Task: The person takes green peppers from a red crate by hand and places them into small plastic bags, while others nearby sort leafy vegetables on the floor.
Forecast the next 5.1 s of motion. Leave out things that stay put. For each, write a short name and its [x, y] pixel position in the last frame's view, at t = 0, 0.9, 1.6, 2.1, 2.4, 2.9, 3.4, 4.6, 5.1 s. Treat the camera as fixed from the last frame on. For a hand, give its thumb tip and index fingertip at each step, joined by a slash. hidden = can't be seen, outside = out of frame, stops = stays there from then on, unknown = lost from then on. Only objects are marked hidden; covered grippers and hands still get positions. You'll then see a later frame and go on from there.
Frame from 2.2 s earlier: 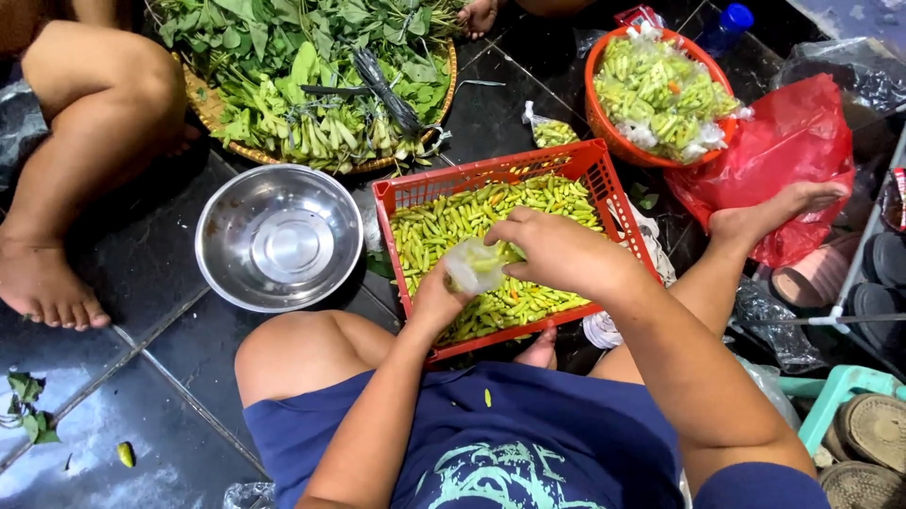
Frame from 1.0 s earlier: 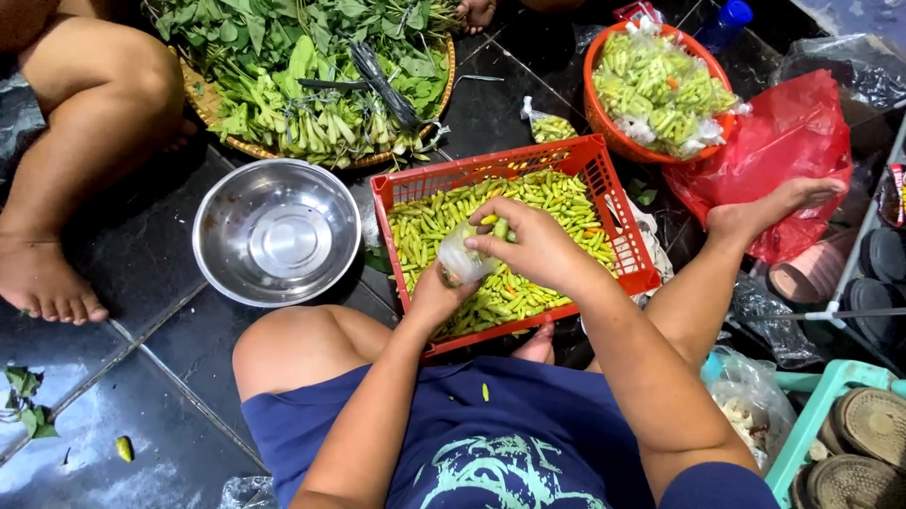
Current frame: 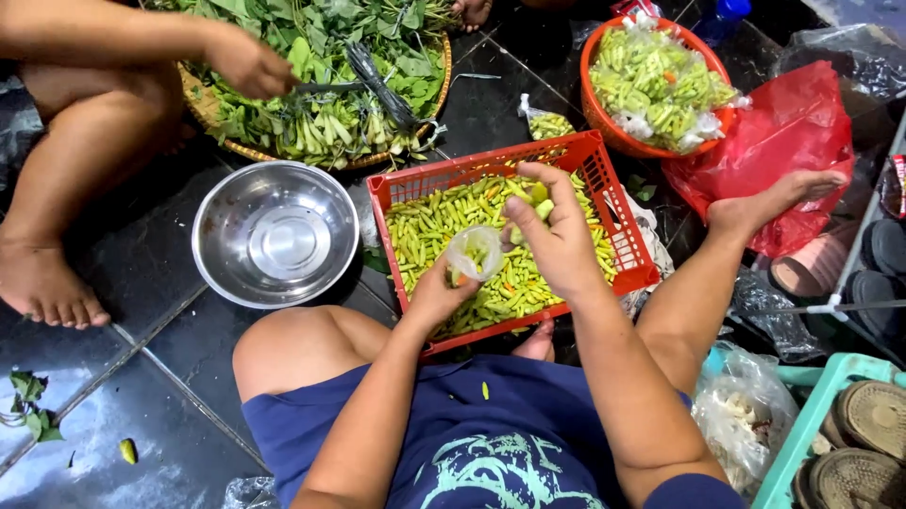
handful of green peppers: [537, 209] [516, 217] [512, 228] [513, 244] [504, 246] [537, 232] hidden hidden hidden
left hand: [478, 285]/[458, 258] [482, 289]/[464, 261] [481, 288]/[463, 263] [482, 292]/[467, 253] [465, 271]/[460, 253] [474, 249]/[470, 246] [465, 244]/[466, 242] stops
right hand: [511, 199]/[516, 169] [492, 201]/[494, 216] [529, 189]/[516, 209] [490, 255]/[504, 252] [486, 263]/[495, 254] [522, 215]/[526, 217] [482, 227]/[485, 226] [520, 216]/[524, 202] [508, 245]/[488, 229]

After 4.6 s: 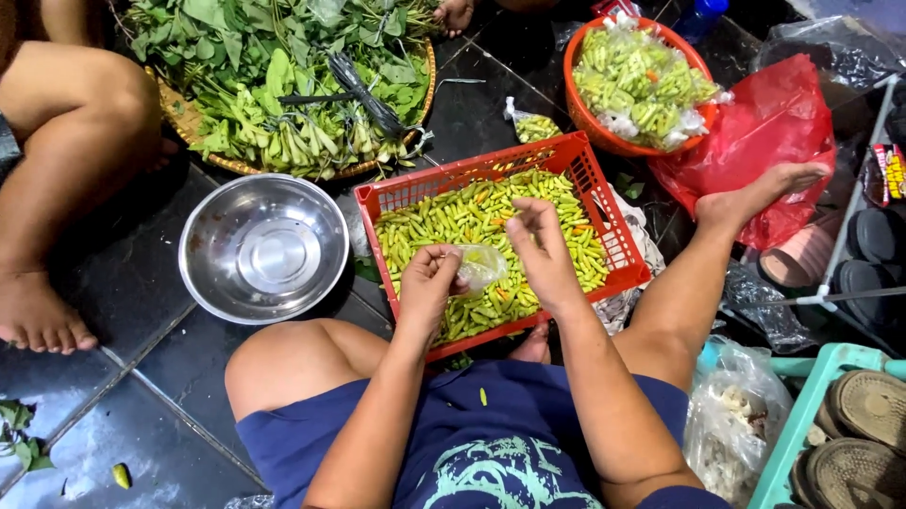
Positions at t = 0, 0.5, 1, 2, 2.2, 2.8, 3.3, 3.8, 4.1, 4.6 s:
small clear plastic bag of peppers: [478, 267] [472, 269] [486, 255] [497, 246] [468, 262] [512, 354] [482, 305] [499, 312] [494, 319] [505, 321]
left hand: [457, 254]/[455, 251] [454, 253]/[453, 250] [470, 238]/[470, 232] [470, 267]/[514, 290] [465, 254]/[501, 265] [504, 359]/[517, 277] [477, 307]/[436, 246] [481, 291]/[445, 238] [495, 313]/[475, 249] [509, 307]/[515, 283]
right hand: [509, 219]/[512, 204] [497, 249]/[477, 233] [517, 259]/[525, 252] [485, 263]/[478, 216] [490, 292]/[487, 318] [496, 296]/[499, 290] [483, 294]/[479, 288] [514, 304]/[500, 294] [498, 315]/[512, 269] [502, 295]/[508, 292]

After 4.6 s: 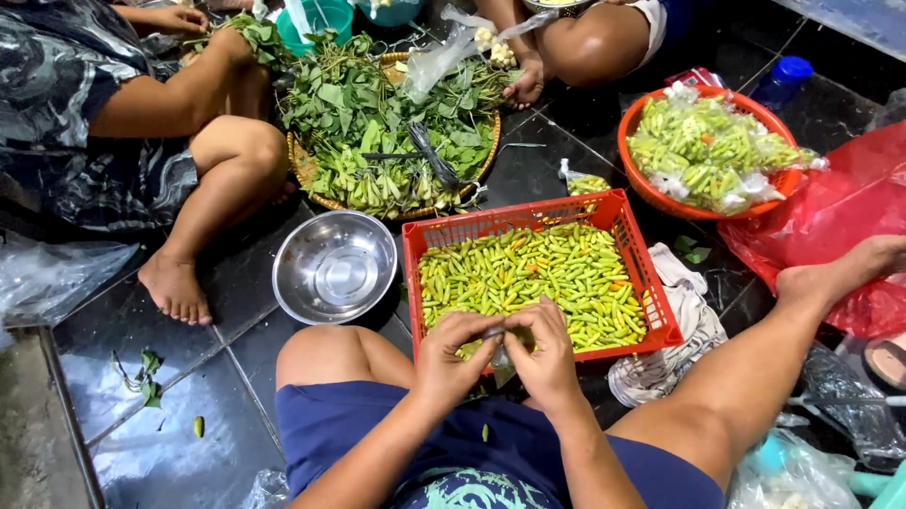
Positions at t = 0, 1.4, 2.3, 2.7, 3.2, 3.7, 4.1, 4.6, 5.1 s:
small clear plastic bag of peppers: [495, 353] [546, 349] hidden hidden hidden hidden hidden hidden hidden
left hand: [499, 340]/[502, 317] [482, 359]/[478, 313] [506, 395]/[517, 374] [530, 438]/[538, 426] [474, 445]/[467, 419] [533, 436]/[544, 422] [468, 324]/[459, 307] [426, 275]/[406, 250] [432, 269]/[416, 247]
right hand: [503, 331]/[505, 327] [537, 357]/[539, 327] [731, 325]/[741, 322] [671, 337]/[674, 338] [644, 323]/[651, 314] [566, 287]/[568, 279] [715, 327]/[718, 323] [663, 298]/[684, 305] [667, 303]/[684, 308]

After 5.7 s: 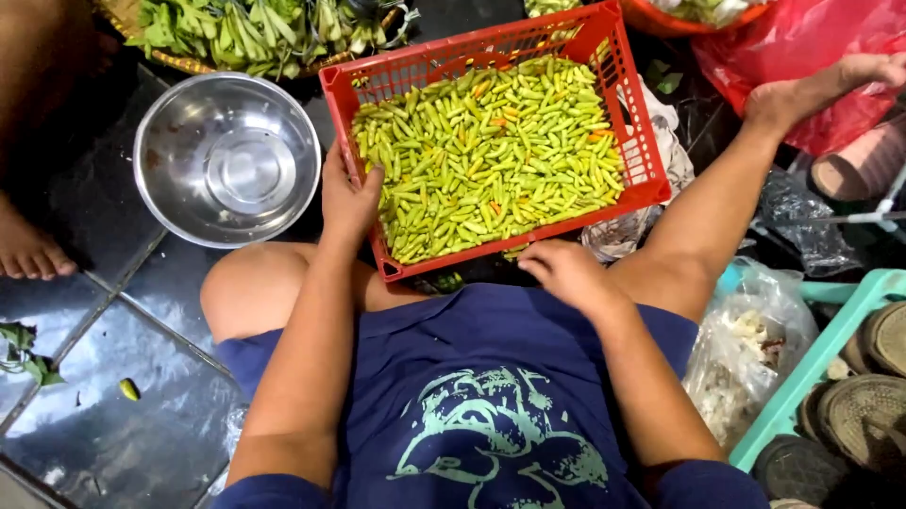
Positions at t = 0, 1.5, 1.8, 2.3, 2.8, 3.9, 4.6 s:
small green pepper: [511, 256] [514, 265] [517, 272] [526, 287] hidden hidden hidden
left hand: [381, 170]/[342, 140] [453, 293]/[456, 271] [457, 290]/[453, 273] [484, 315]/[485, 303] [500, 292]/[506, 280] [490, 302]/[488, 283] [480, 311]/[470, 287]
right hand: [526, 268]/[526, 265] [509, 281]/[519, 259] [507, 277]/[511, 256] [530, 298]/[522, 282] [667, 212]/[668, 216] [575, 222]/[614, 199] [495, 272]/[489, 270]

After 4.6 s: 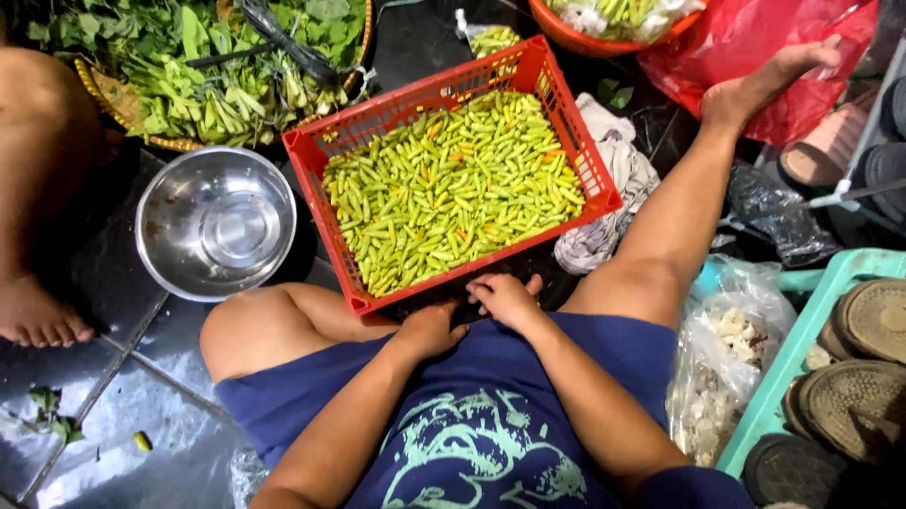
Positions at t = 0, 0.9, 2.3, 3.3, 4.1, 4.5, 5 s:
left hand: [462, 330]/[454, 307] [462, 326]/[449, 296] [456, 311]/[440, 296] [459, 320]/[457, 303] stops
right hand: [475, 290]/[471, 288] [475, 299]/[473, 293] [489, 287]/[497, 265] [382, 209]/[394, 168] [467, 202]/[485, 169] [478, 215]/[484, 180] [398, 217]/[401, 181]

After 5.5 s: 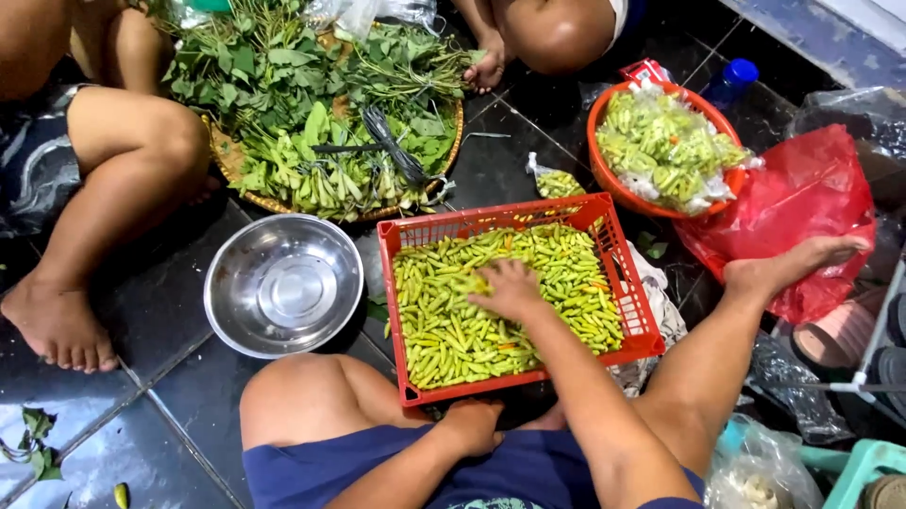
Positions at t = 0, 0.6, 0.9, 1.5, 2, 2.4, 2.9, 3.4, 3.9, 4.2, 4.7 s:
left hand: [498, 437]/[493, 416] [514, 437]/[509, 414] [389, 358]/[399, 347] [375, 329]/[374, 328] [399, 322]/[387, 317] [416, 308]/[411, 296] [433, 312]/[434, 301] [429, 308]/[431, 299] [419, 308]/[415, 290] [419, 311]/[419, 296] [424, 310]/[423, 293]
right hand: [464, 297]/[476, 268] [487, 357]/[489, 315] [469, 322]/[465, 287] [527, 329]/[534, 295] [483, 339]/[473, 304] [471, 352]/[468, 336] [540, 295]/[559, 276] [480, 295]/[485, 278] [531, 358]/[510, 329] [440, 338]/[453, 295] [500, 258]/[512, 251]

